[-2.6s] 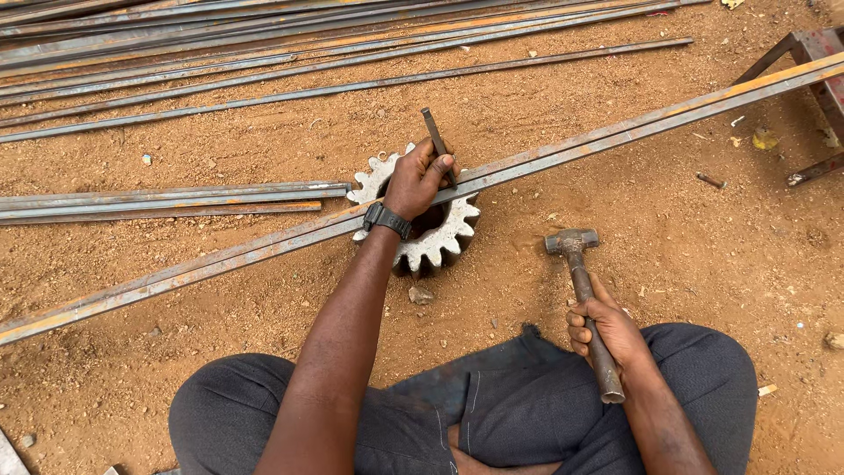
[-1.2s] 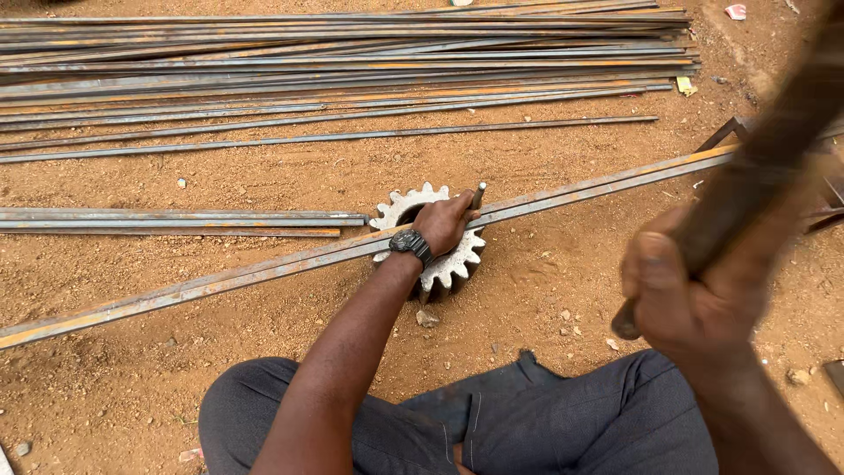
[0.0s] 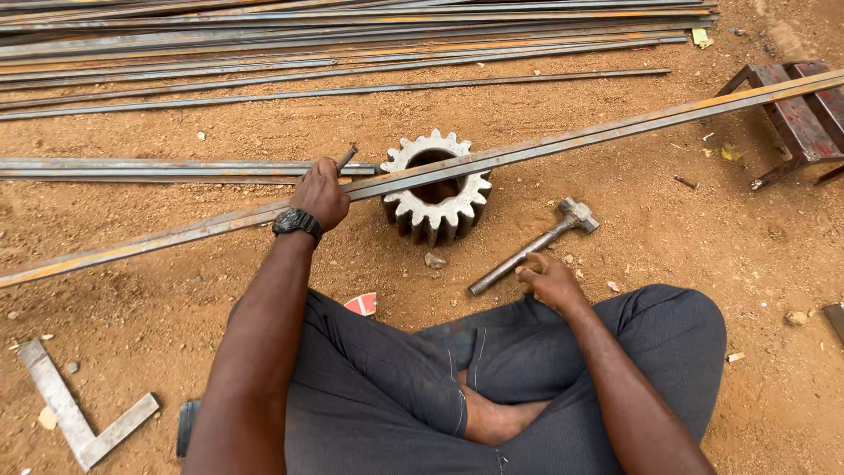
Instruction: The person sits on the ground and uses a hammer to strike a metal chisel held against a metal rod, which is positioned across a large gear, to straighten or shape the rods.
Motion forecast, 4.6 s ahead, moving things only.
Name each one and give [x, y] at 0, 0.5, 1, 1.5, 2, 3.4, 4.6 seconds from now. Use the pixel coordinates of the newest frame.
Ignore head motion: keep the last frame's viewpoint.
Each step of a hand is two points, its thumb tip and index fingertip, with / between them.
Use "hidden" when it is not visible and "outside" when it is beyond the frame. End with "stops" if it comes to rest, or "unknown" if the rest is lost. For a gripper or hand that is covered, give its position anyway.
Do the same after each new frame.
small steel chisel: [340, 164] [329, 181] [346, 173] [350, 210] [364, 196] [356, 191] [211, 213]
pair of long square steel rods: [442, 170] [421, 187] [419, 198] [415, 186] [437, 169] [386, 188] [309, 198]
left hand: [338, 188]/[330, 175] [337, 208]/[327, 199] [350, 181]/[342, 178] [358, 222]/[341, 184] [361, 198]/[364, 183] [352, 209]/[355, 189] [210, 233]/[219, 219]
right hand: [521, 274]/[529, 255] [510, 279]/[513, 261] [507, 293]/[513, 268] [518, 254]/[530, 232] [597, 129]/[591, 139] [586, 140]/[587, 144] [537, 138]/[534, 145]

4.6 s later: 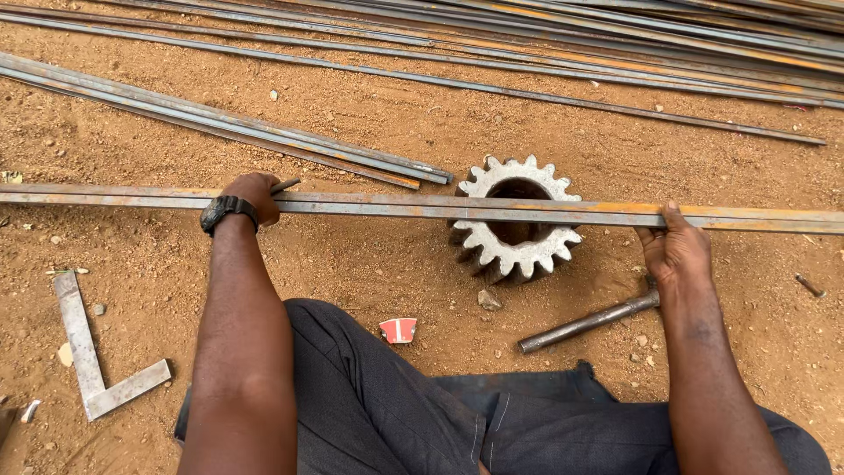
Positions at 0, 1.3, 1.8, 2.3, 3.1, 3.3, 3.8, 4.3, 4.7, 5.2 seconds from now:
metal hammer: [607, 315] [646, 369] [571, 355] [565, 356] [566, 355] [567, 351] [715, 174] [583, 337] [574, 340] [572, 339]
small steel chisel: [274, 190] [450, 164] [448, 167] [446, 166] [448, 168] [463, 174] [480, 183] [453, 162] [456, 166] [458, 167]
left hand: [269, 212]/[282, 197] [463, 180]/[457, 173] [460, 181]/[453, 173] [459, 182]/[453, 175] [463, 184]/[452, 175] [469, 187]/[460, 182] [477, 195]/[472, 183] [466, 185]/[464, 173] stops
right hand: [671, 207]/[662, 212] [632, 352]/[633, 344] [551, 344]/[557, 349] [547, 342]/[556, 351] [546, 342]/[554, 357] [550, 337]/[557, 359] [618, 234]/[612, 238] [564, 319]/[572, 348] [554, 323]/[562, 349] [554, 323]/[558, 346]

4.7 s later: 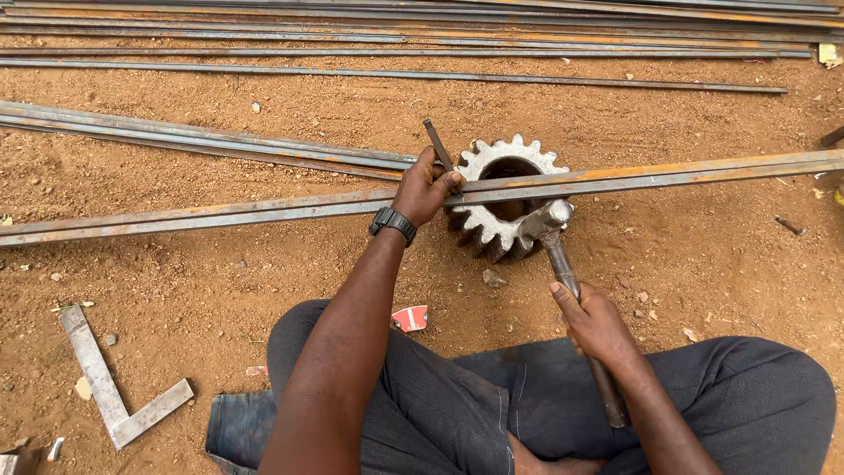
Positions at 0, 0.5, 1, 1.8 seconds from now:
metal hammer: [576, 301] [574, 300] [578, 297] [599, 271]
small steel chisel: [442, 152] [444, 152] [464, 170] [457, 159]
left hand: [454, 173]/[450, 158] [454, 174]/[451, 162] [465, 187]/[462, 170] [459, 175]/[458, 165]
right hand: [555, 288]/[565, 311] [554, 288]/[562, 310] [562, 282]/[564, 304] [581, 256]/[585, 280]

